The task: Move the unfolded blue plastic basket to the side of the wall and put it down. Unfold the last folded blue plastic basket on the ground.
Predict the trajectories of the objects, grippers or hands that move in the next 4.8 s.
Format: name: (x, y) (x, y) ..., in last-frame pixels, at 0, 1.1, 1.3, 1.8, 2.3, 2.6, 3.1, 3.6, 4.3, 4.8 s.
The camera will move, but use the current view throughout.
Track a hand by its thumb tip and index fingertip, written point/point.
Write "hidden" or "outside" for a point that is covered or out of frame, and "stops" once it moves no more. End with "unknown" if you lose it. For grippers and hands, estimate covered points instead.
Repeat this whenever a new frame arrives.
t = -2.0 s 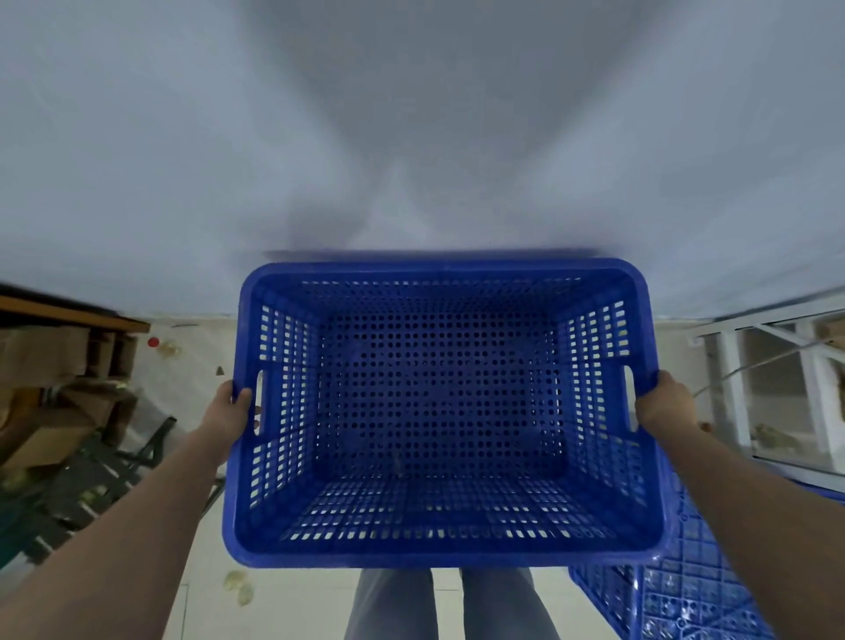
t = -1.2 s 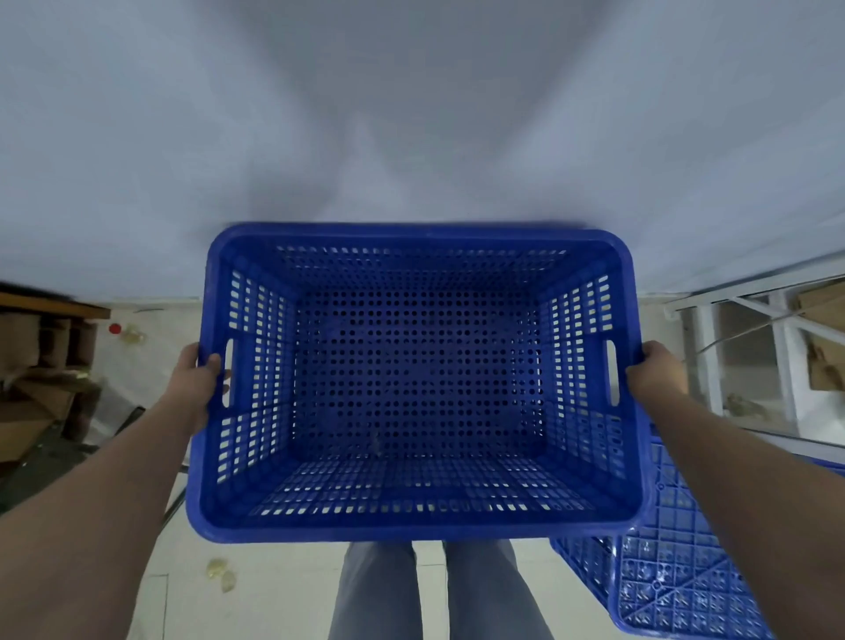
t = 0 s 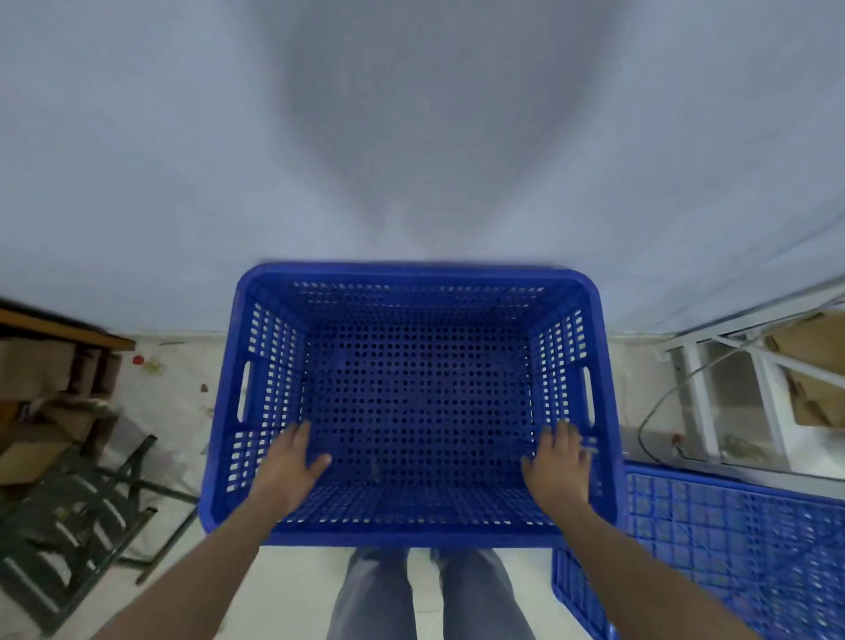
blue perforated plastic basket: (720, 554) (720, 554) (720, 554) (720, 554) (720, 554) (720, 554) (720, 554) (720, 554) (740, 601) outside
left hand: (328, 453)/(302, 419) (415, 560)/(411, 533) (560, 571)/(540, 536) outside outside outside outside/(746, 636) outside outside outside
right hand: (520, 453)/(548, 424) outside outside outside outside outside outside outside outside outside

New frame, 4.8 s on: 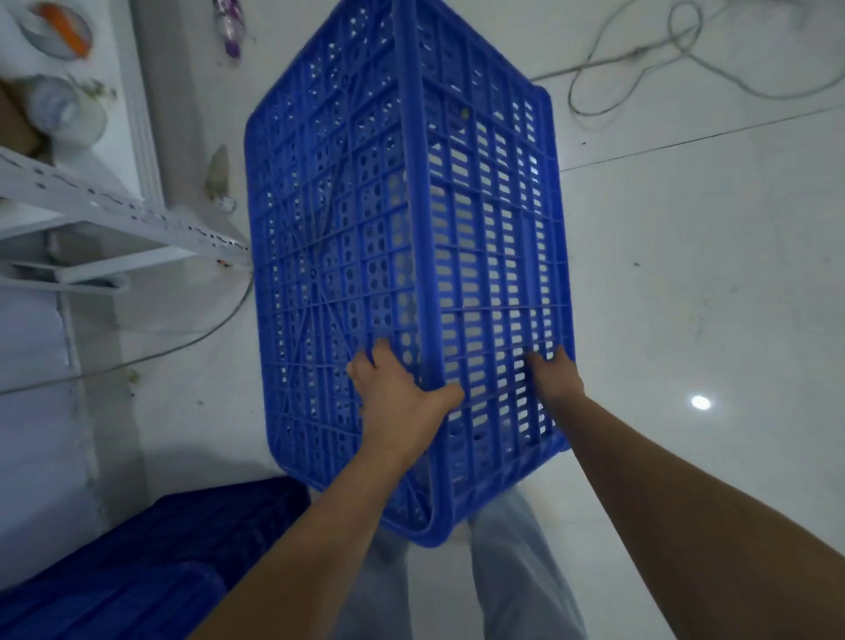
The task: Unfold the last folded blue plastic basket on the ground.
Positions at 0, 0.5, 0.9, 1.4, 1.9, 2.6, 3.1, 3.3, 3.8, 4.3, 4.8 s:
blue perforated plastic basket: (409, 264) (409, 253) (370, 238) (438, 252) (516, 220) (608, 208) (602, 211) (562, 220) (450, 239) (418, 241) (431, 262)
left hand: (463, 385)/(383, 334) (328, 370)/(308, 313) (269, 350)/(282, 327) (352, 362)/(369, 341) (431, 337)/(435, 320) (500, 314)/(481, 291) (487, 312)/(470, 269) (443, 314)/(425, 276) (409, 283)/(396, 270) (341, 279)/(323, 264) (361, 349)/(351, 330)
right hand: (529, 348)/(558, 343) (521, 337)/(570, 344) (484, 303)/(491, 345) (553, 311)/(565, 356) (635, 285)/(655, 319) (731, 256)/(723, 293) (722, 226)/(709, 246) (673, 247)/(677, 250) (510, 284)/(510, 273) (303, 340)/(320, 299) (374, 435)/(392, 428)

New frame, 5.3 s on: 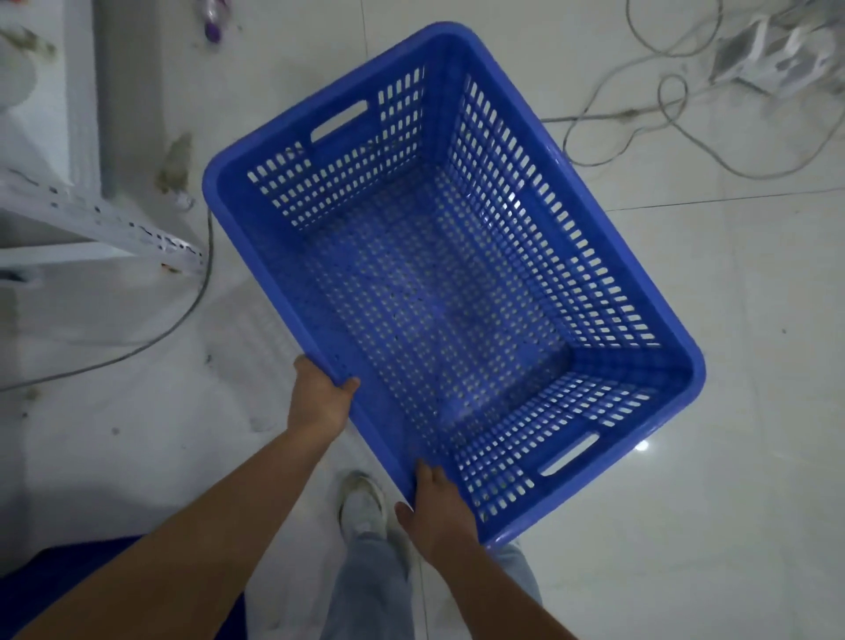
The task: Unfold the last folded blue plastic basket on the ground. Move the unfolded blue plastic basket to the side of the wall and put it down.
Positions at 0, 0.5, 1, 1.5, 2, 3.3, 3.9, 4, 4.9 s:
blue perforated plastic basket: (446, 290) (450, 297) (451, 320) (461, 336) (470, 351) (479, 366) (787, 595) hidden hidden
left hand: (354, 374)/(319, 358) (333, 375)/(322, 344) (384, 448)/(357, 421) (414, 487)/(407, 454) (446, 512)/(448, 476) (273, 356)/(253, 362) unknown
right hand: (396, 498)/(416, 453) (407, 496)/(399, 431) (500, 516)/(467, 466) (592, 592)/(541, 521) (605, 496)/(564, 462) (682, 361)/(706, 365) outside unknown

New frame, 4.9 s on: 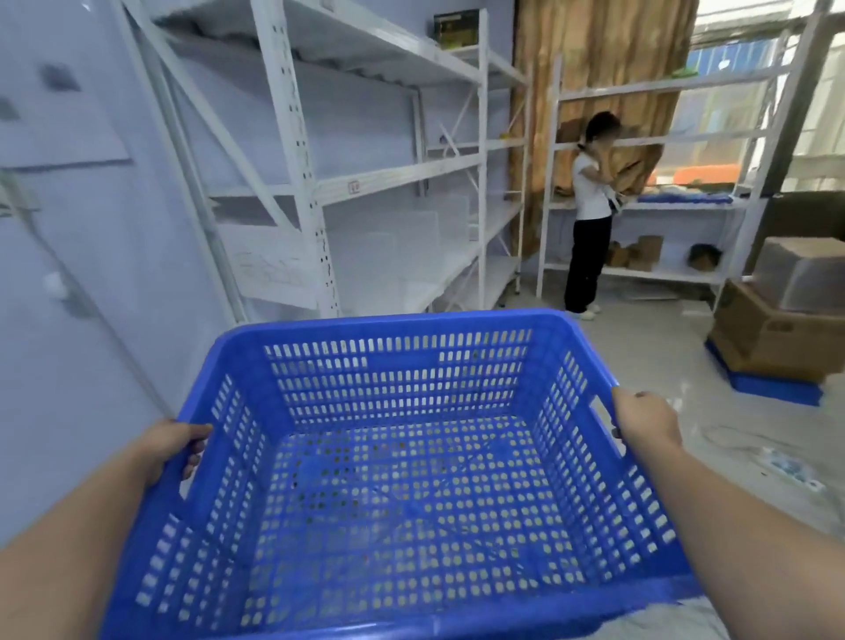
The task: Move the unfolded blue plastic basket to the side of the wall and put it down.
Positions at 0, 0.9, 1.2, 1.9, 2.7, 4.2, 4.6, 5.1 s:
blue perforated plastic basket: (412, 482) outside outside outside outside outside outside outside
left hand: (205, 434)/(192, 445) outside unknown
right hand: (616, 392)/(612, 417) (148, 501)/(169, 531) (41, 530)/(62, 560) (43, 491)/(46, 515) (44, 528)/(63, 531) (67, 533)/(71, 535) (63, 540)/(68, 543) (56, 537)/(68, 538)

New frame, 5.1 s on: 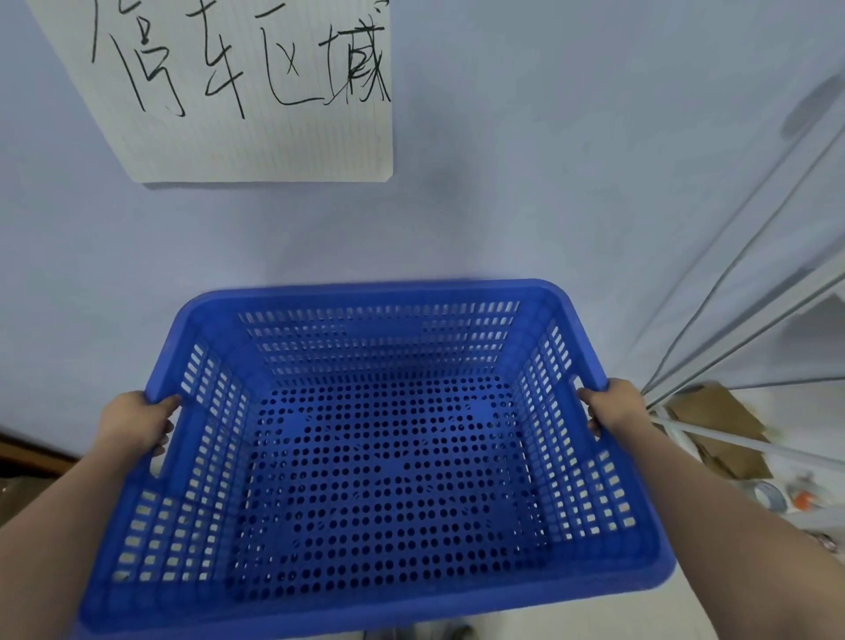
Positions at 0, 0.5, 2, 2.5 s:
blue perforated plastic basket: (385, 455) (382, 454) (384, 489) (379, 499)
left hand: (177, 398)/(169, 411) (174, 396)/(168, 408) (362, 541)/(332, 586) (356, 567)/(324, 613)
right hand: (584, 392)/(590, 401) (583, 390)/(590, 401) (492, 528)/(524, 566) (490, 541)/(505, 546)

